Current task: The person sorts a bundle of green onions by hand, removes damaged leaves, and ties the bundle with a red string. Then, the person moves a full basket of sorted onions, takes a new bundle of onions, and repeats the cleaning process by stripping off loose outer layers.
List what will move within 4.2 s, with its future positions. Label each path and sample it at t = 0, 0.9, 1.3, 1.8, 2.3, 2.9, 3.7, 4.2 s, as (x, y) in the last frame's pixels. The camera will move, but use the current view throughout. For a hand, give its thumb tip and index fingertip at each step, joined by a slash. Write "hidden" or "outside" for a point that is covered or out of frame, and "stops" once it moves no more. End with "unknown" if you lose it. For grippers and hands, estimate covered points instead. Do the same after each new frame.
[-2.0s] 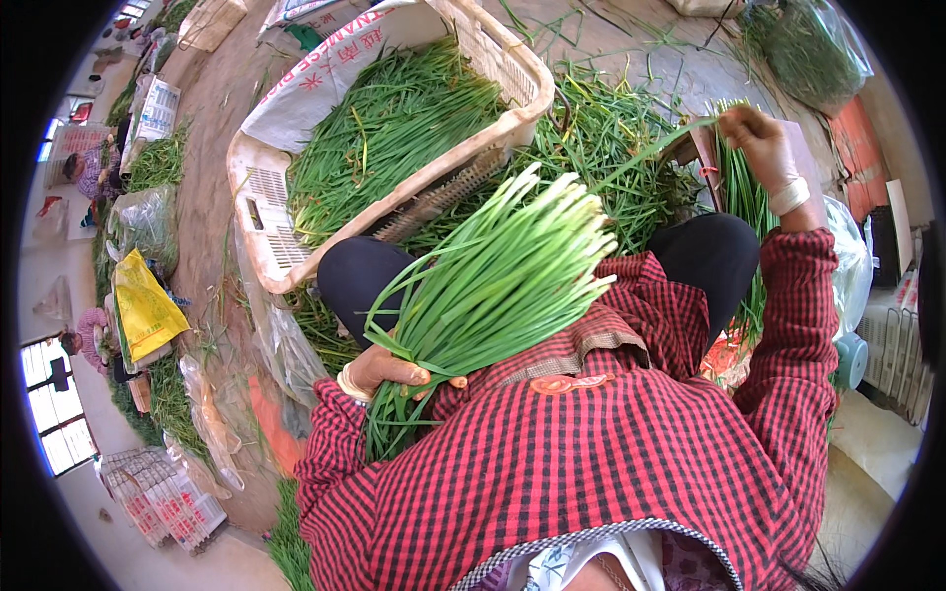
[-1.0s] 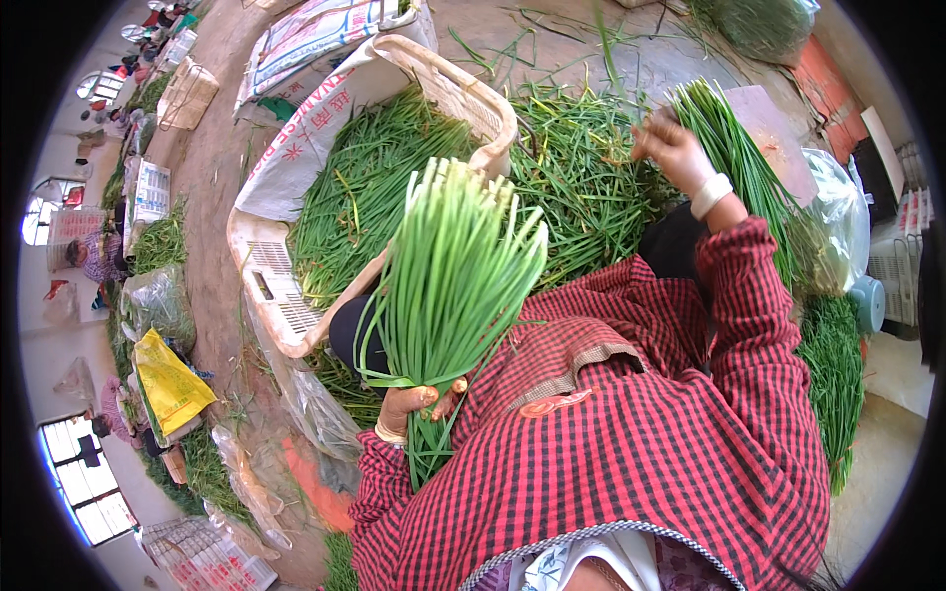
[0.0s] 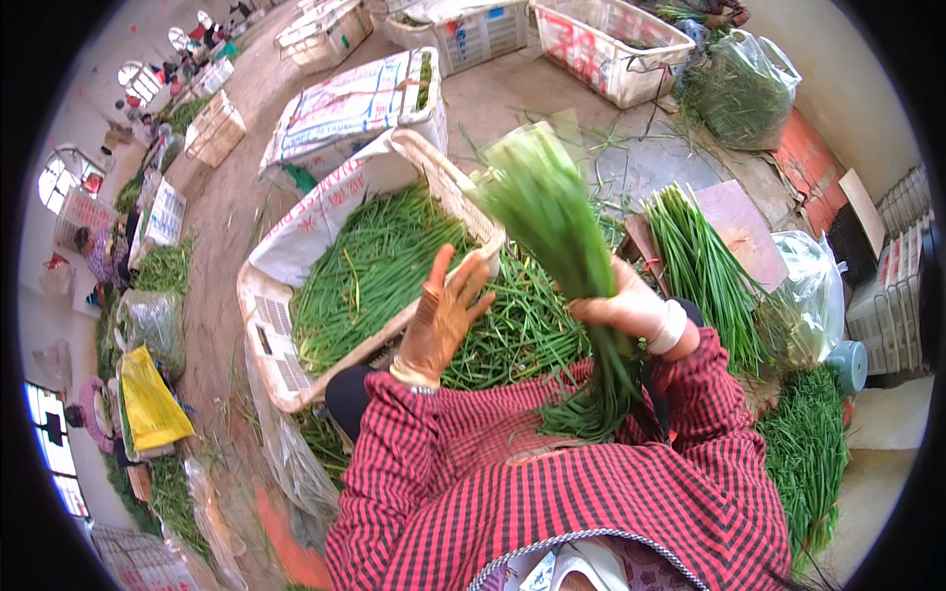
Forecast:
bundle of green onions: (573, 259) (489, 365) (494, 372) (515, 383) (464, 338) (384, 319) (429, 270) (406, 292)
yellowed onion leaf: hidden hidden hidden hidden hidden hidden (501, 313) (469, 347)
left hand: (422, 287)/(453, 246) (442, 310)/(458, 259) (448, 320)/(472, 270) (488, 348)/(527, 289) (360, 279)/(357, 230) (223, 328)/(217, 310) (301, 235)/(299, 224) (312, 238)/(295, 219)
right hand: (571, 306)/(563, 251) (509, 332)/(509, 300) (498, 305)/(494, 294) (484, 300)/(474, 271) (509, 306)/(501, 302) (557, 270)/(551, 237) (514, 319)/(509, 317) (537, 383)/(536, 376)

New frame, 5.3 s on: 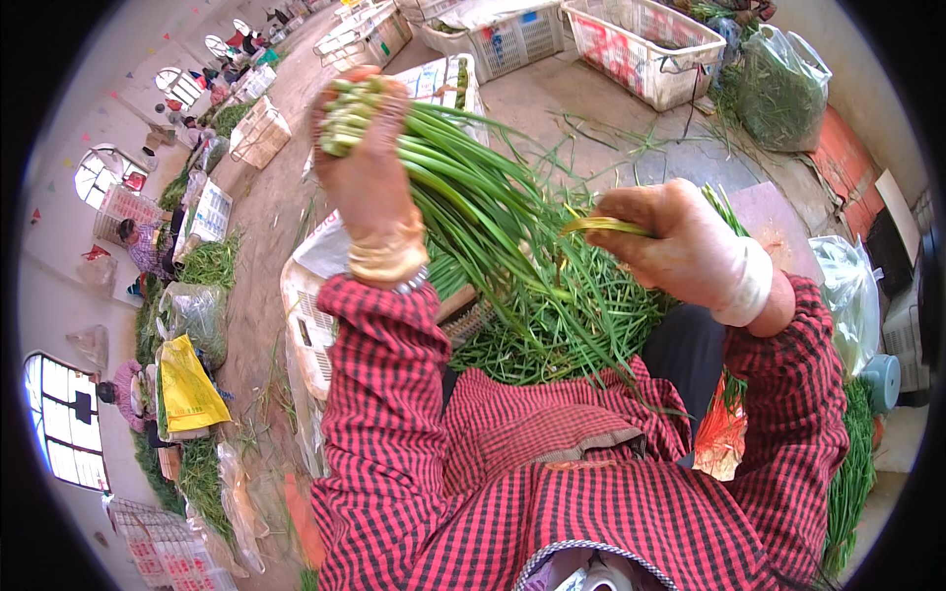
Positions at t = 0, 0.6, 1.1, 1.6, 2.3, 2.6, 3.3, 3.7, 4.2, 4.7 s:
bundle of green onions: (461, 192) (534, 175) (522, 202) (535, 142) (540, 306) (534, 311) (536, 311) (542, 308) (529, 323) (558, 321)
yellowed onion leaf: hidden (515, 219) (526, 204) hidden hidden hidden (575, 287) (644, 262) hidden hidden
left hand: (399, 87)/(359, 73) (515, 115)/(479, 93) (518, 129)/(490, 106) (660, 319)/(677, 311) (606, 416)/(603, 413) (610, 423)/(609, 418) (603, 421)/(603, 419) (601, 421)/(608, 413) (599, 431)/(593, 429) (608, 435)/(604, 433)
right hand: (592, 243)/(595, 240) (536, 260)/(534, 232) (548, 228)/(548, 232) (673, 193)/(614, 196) (603, 285)/(600, 280) (570, 315)/(584, 306) (568, 288)/(577, 298) (671, 230)/(661, 241) (569, 339)/(577, 326) (607, 338)/(608, 322)

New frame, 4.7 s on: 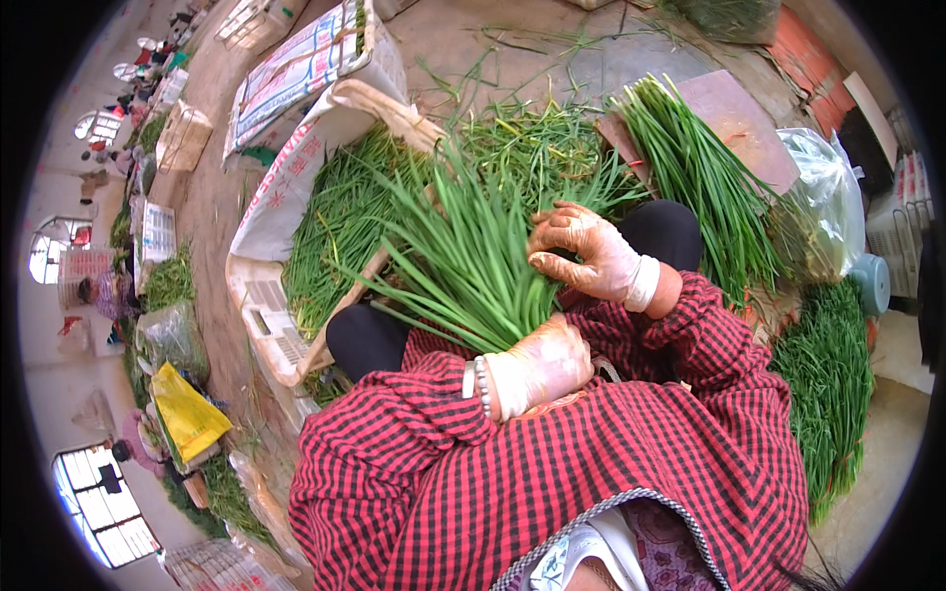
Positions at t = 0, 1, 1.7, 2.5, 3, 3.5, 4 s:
bundle of green onions: (480, 259) outside (705, 237) (714, 273) (713, 155) (679, 162) (682, 166)
right hand: (538, 268)/(536, 248) (689, 29)/outside (729, 261)/(716, 252) (755, 262)/(750, 260) (700, 203)/(734, 129) (665, 154)/(686, 107) (743, 134)/(742, 138)

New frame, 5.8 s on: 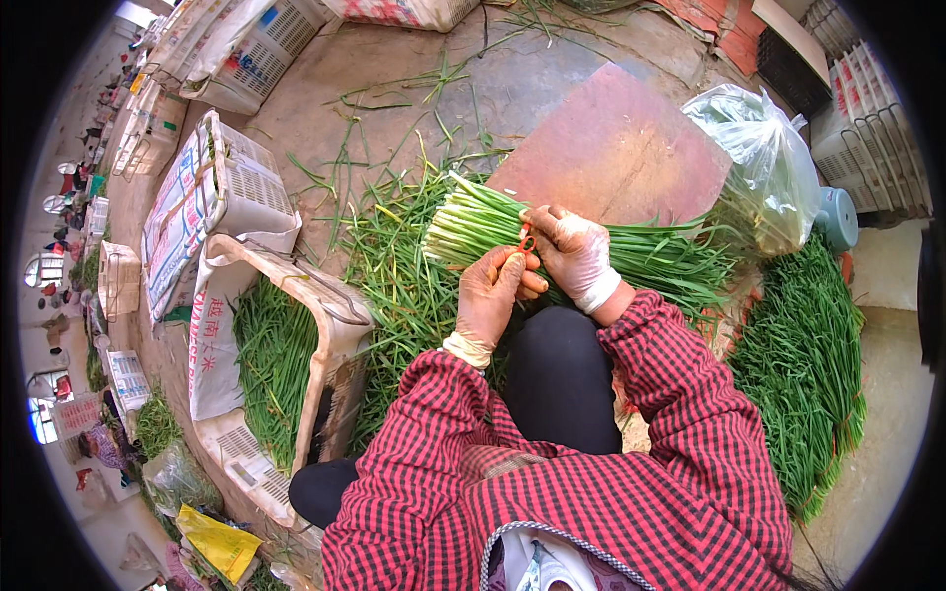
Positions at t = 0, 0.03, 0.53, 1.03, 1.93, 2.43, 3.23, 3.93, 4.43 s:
bundle of green onions: (591, 254) (591, 253) (580, 247) (560, 261) (620, 209) (612, 196) (656, 202) (576, 179) (588, 209)
red string: (526, 242) (527, 241) (539, 220) (547, 222) (564, 228) (555, 204) (529, 227) (524, 230) (548, 261)
left hand: (521, 254)/(534, 262) (521, 254)/(534, 262) (532, 235)/(543, 243) (530, 192)/(515, 202) (562, 286)/(539, 201) (552, 260)/(535, 190) (605, 254)/(583, 166) (519, 265)/(489, 222) (546, 283)/(508, 200)
right hand: (536, 233)/(529, 218) (537, 233)/(530, 218) (547, 235)/(539, 200) (561, 222)/(551, 216) (577, 244)/(580, 241) (577, 179)/(566, 165) (604, 269)/(631, 213) (557, 270)/(552, 246) (577, 283)/(578, 304)

